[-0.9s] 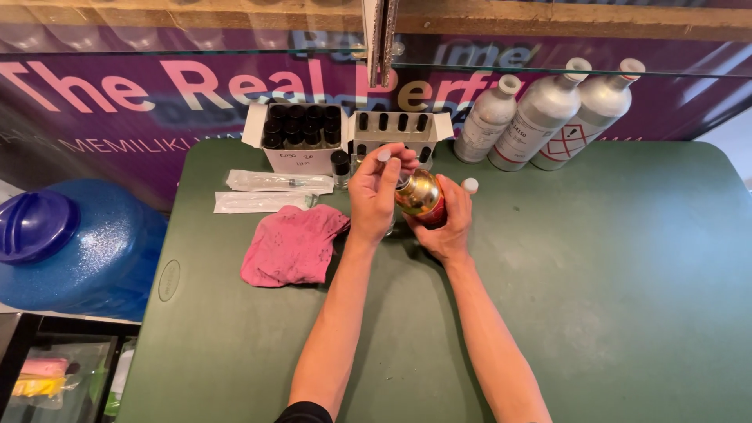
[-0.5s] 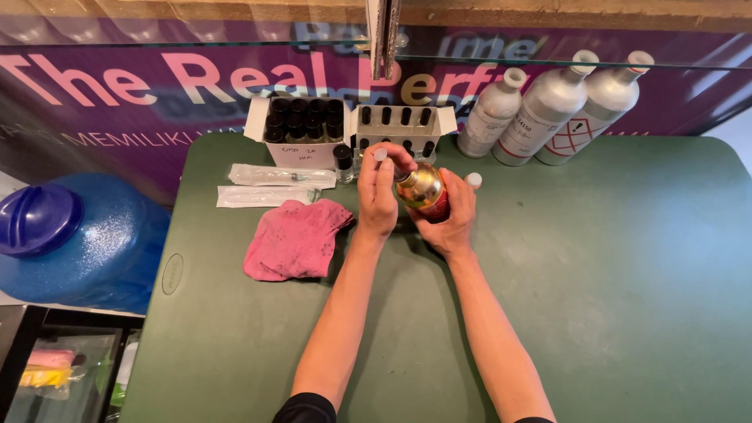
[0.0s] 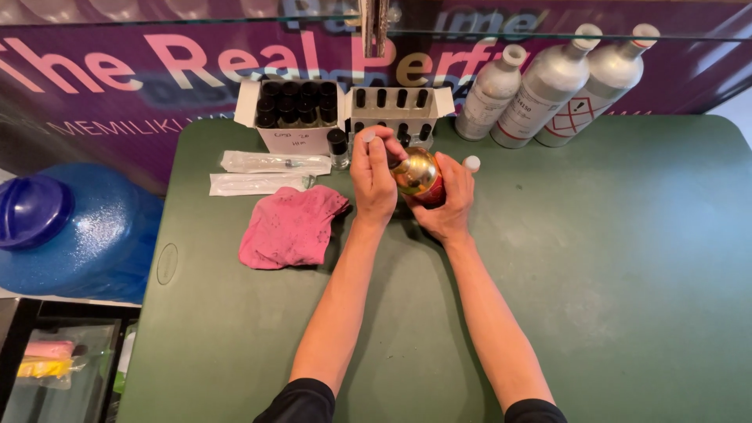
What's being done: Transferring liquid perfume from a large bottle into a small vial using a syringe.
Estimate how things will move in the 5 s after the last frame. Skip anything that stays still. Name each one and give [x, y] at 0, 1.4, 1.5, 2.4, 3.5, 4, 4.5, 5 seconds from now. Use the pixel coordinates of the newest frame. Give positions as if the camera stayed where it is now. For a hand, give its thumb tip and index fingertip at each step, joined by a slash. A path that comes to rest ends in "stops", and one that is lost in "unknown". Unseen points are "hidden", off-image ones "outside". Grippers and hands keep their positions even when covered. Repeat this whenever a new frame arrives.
gold perfume bottle with red label: [421, 177] [418, 178] [418, 178] [414, 180] [439, 167] [435, 172] stops
clear plastic syringe: [383, 152] [370, 145] [371, 147] [376, 152] [463, 117] [463, 117] [455, 124] [469, 125]
left hand: [372, 140]/[391, 136] [347, 130]/[360, 110] [351, 131]/[362, 116] [364, 139]/[379, 122] [414, 204]/[374, 151] [397, 206]/[384, 187] [401, 207]/[381, 174] [439, 212]/[409, 173]
right hand: [403, 191]/[438, 155] [402, 190]/[438, 154] [402, 191]/[438, 155] [401, 196]/[429, 160] [411, 188]/[463, 146] [478, 147]/[503, 104] [451, 110]/[457, 98] [474, 104]/[472, 100]

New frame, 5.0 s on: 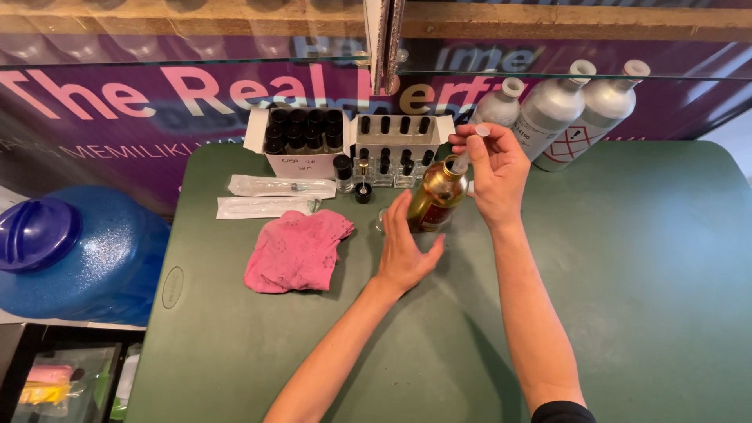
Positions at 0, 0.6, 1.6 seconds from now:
left hand: [439, 235]/[411, 197] [455, 221]/[419, 183] [450, 244]/[422, 205]
right hand: [472, 134]/[471, 130] [479, 136]/[464, 130] [490, 114]/[468, 119]

